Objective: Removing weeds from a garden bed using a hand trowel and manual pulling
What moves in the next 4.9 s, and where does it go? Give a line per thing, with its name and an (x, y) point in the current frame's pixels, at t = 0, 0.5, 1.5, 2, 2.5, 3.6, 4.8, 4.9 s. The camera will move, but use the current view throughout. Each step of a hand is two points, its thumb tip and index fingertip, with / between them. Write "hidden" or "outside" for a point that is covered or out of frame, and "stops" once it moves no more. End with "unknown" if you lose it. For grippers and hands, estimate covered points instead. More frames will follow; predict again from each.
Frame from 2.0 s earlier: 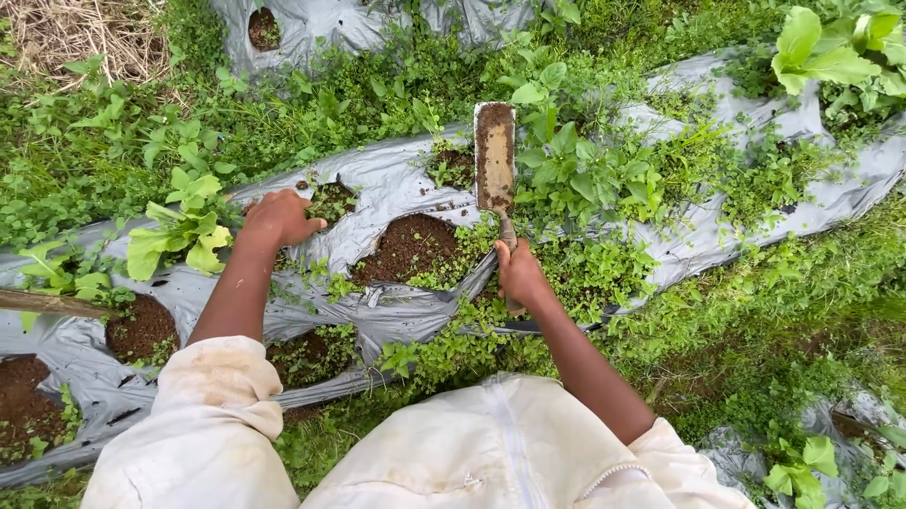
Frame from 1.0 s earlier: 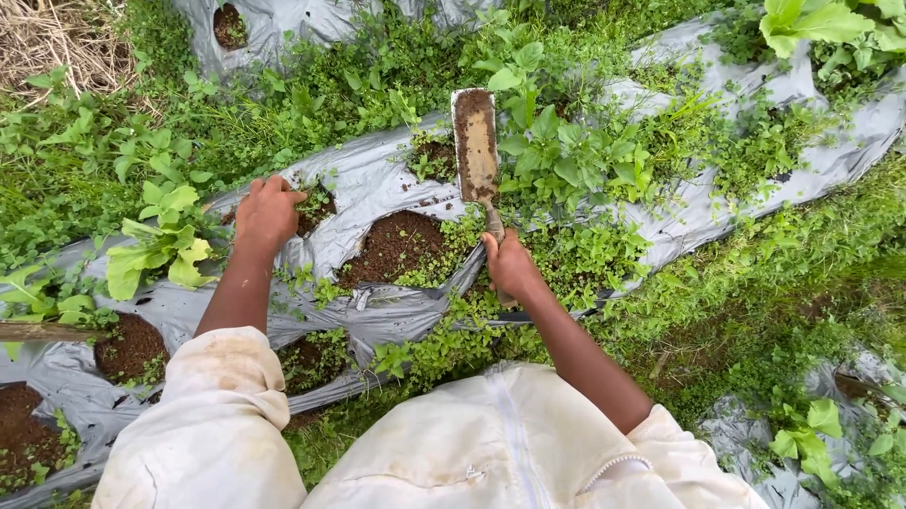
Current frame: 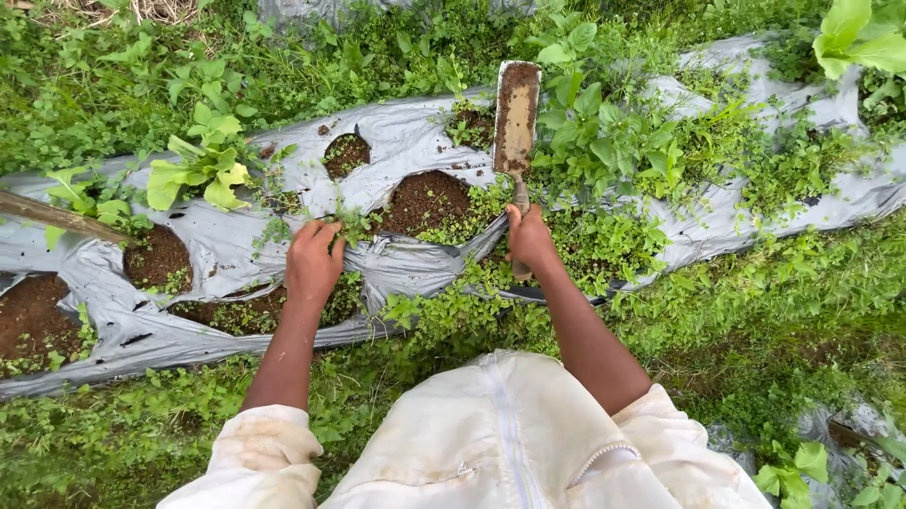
muddy flat-bladed hand trowel: (514, 156) (519, 170) (579, 326) (572, 339) (582, 385) (525, 408) (590, 373) (595, 371)
small bunch of green weeds: (348, 225) (346, 226) (318, 298) (328, 276) (317, 289) (249, 314) (404, 297) (405, 294)
left hand: (341, 236)/(338, 225) (359, 250)/(343, 229) (331, 298)/(308, 303) (349, 284)/(342, 283) (334, 298)/(319, 286) (274, 321)/(242, 325) (453, 314)/(413, 299) (444, 311)/(418, 303)
right hand: (506, 208)/(519, 217) (521, 228)/(525, 233) (576, 384)/(575, 382) (568, 396)/(566, 398) (568, 441)/(567, 451) (519, 469)/(517, 469) (603, 430)/(607, 430) (611, 427)/(616, 428)

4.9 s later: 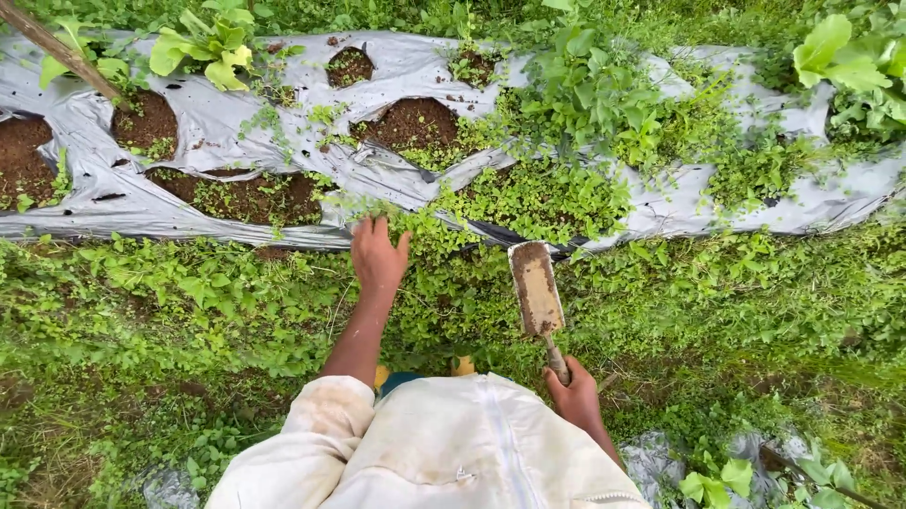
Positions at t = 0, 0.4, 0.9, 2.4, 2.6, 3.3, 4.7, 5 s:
muddy flat-bladed hand trowel: (541, 320) (545, 311) (546, 304) (516, 219) (486, 244) (488, 229) (443, 256) (473, 295)
small bunch of green weeds: (375, 211) (367, 215) (388, 259) outside outside outside hidden hidden
left hand: (409, 235)/(386, 223) (390, 252)/(381, 234) (412, 260)/(382, 262) outside outside outside outside outside
right hand: (546, 371)/(550, 374) (556, 362)/(560, 363) (557, 356)/(559, 355) (518, 259)/(516, 275) (512, 277)/(518, 276) (509, 265)/(515, 266) (481, 285)/(487, 276) (507, 301)/(519, 300)

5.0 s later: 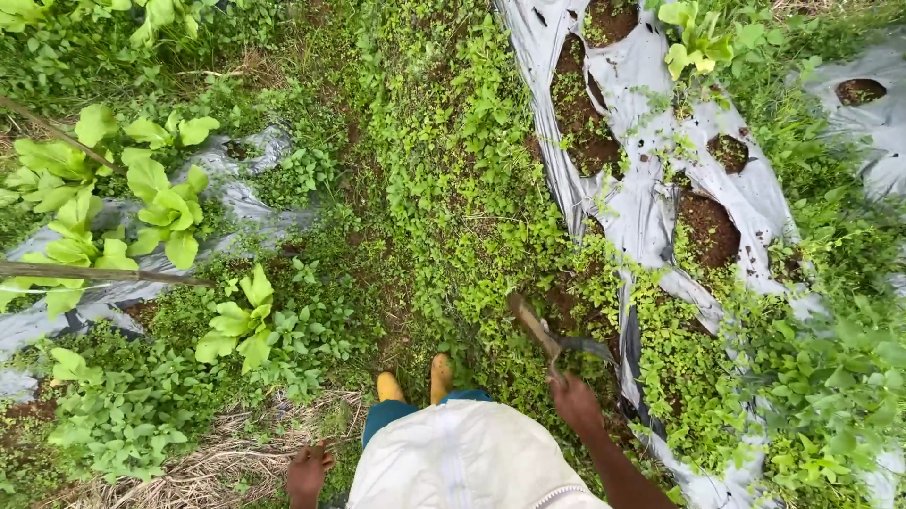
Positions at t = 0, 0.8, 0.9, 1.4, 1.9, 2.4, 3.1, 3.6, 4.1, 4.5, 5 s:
muddy flat-bladed hand trowel: (544, 338) (556, 316) (546, 350) (546, 275) (537, 260) (538, 218) (524, 201) (521, 174) (558, 122) (530, 88) (507, 69)
left hand: (322, 441)/(331, 450) (335, 428)/(334, 437) (335, 424)/(338, 437) (330, 472)/(324, 477) (324, 485)/(318, 503) (319, 468)/(320, 469) (316, 448)/(312, 453) (240, 354)/(251, 360) (278, 377)/(283, 371) (270, 324)/(274, 332) (283, 279)/(288, 288)
right hand: (552, 372)/(554, 385) (556, 367)/(556, 371) (549, 381)/(556, 385) (539, 312)/(537, 328) (527, 293)/(533, 302) (524, 262)/(523, 273) (517, 244)/(519, 260) (508, 208)/(510, 223) (521, 155)/(520, 169) (512, 127)/(504, 144) (492, 103)/(484, 117)

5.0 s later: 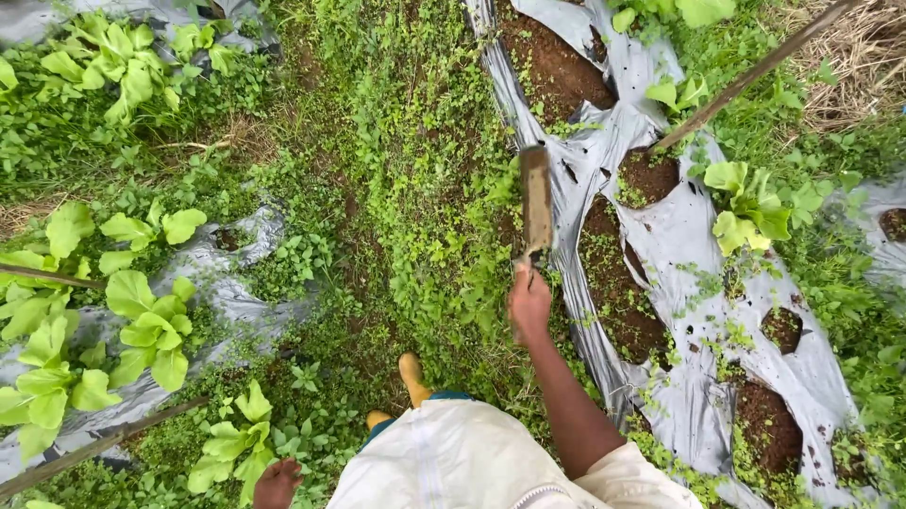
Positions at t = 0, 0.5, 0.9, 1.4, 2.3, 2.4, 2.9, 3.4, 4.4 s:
muddy flat-bladed hand trowel: (538, 232) (516, 218) (500, 211) (504, 238) (506, 270) (508, 289) (499, 318) (509, 348) (543, 405)
left hand: (291, 452)/(296, 455) (306, 461)/(310, 467) (312, 475)/(314, 481) (296, 462)/(301, 456) (289, 467)/(305, 469) (291, 455)/(301, 455) (288, 465)/(304, 470) (285, 469)/(294, 471) outside
right hand: (523, 268)/(513, 282) (507, 253)/(500, 270) (497, 245)/(497, 265) (501, 275)/(502, 291) (504, 308)/(502, 324) (507, 314)/(502, 330) (505, 351)/(503, 366) (516, 382)/(518, 401) (548, 441)/(551, 470)

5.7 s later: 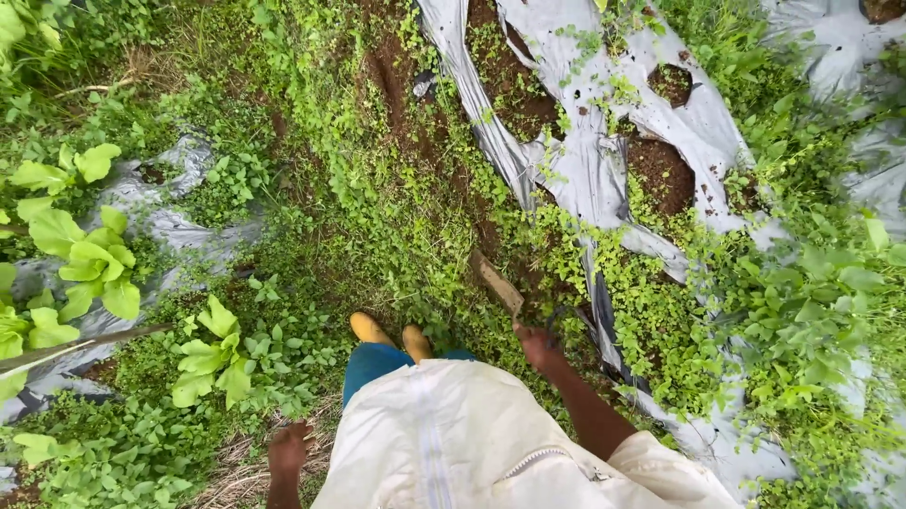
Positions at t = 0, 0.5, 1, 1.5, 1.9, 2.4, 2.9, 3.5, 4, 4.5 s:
muddy flat-bladed hand trowel: (508, 296) (536, 290) (588, 322) (599, 329) (583, 361) (594, 360) (579, 385) (588, 437) (646, 436) (651, 450)
left hand: (302, 425)/(310, 422) (301, 416)/(309, 416) (316, 422)/(319, 415) (313, 416)/(318, 412) (304, 489)/(308, 470) (293, 497)/(300, 490) outside outside/(335, 504) outside outside
right hand: (516, 317)/(522, 339) (538, 329)/(534, 350) (563, 359)/(556, 366) (565, 359)/(563, 361) (569, 409)/(567, 411) (575, 406)/(576, 409) (566, 431)/(575, 439) (598, 483)/(607, 480) (639, 493)/(643, 492) (637, 506)/outside

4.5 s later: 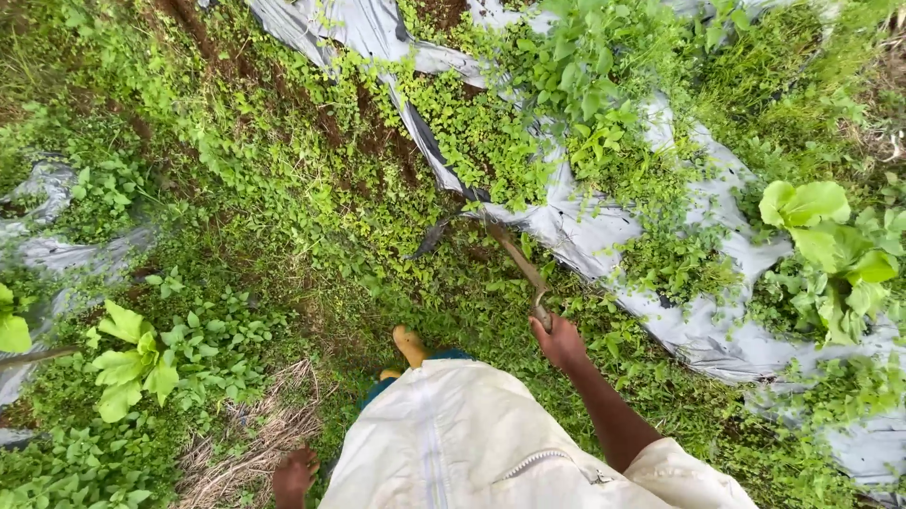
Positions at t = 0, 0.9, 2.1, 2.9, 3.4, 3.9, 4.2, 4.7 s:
muddy flat-bladed hand trowel: (532, 274) (567, 294) (519, 224) (489, 192) (452, 189) (489, 259) (487, 249) (601, 280)
left hand: (301, 460)/(308, 452) (279, 485)/(287, 479) (257, 317)/(260, 324) (338, 187)/(332, 180) (394, 132)/(405, 104) (412, 146)/(437, 116) (429, 147)/(441, 121) (460, 174)/(447, 152)
right hand: (531, 326)/(538, 334) (592, 329)/(583, 325) (529, 254)/(521, 262) (493, 221)/(484, 225) (445, 221)/(453, 227) (452, 278)/(451, 281) (455, 272)/(466, 287) (571, 305)/(573, 304)

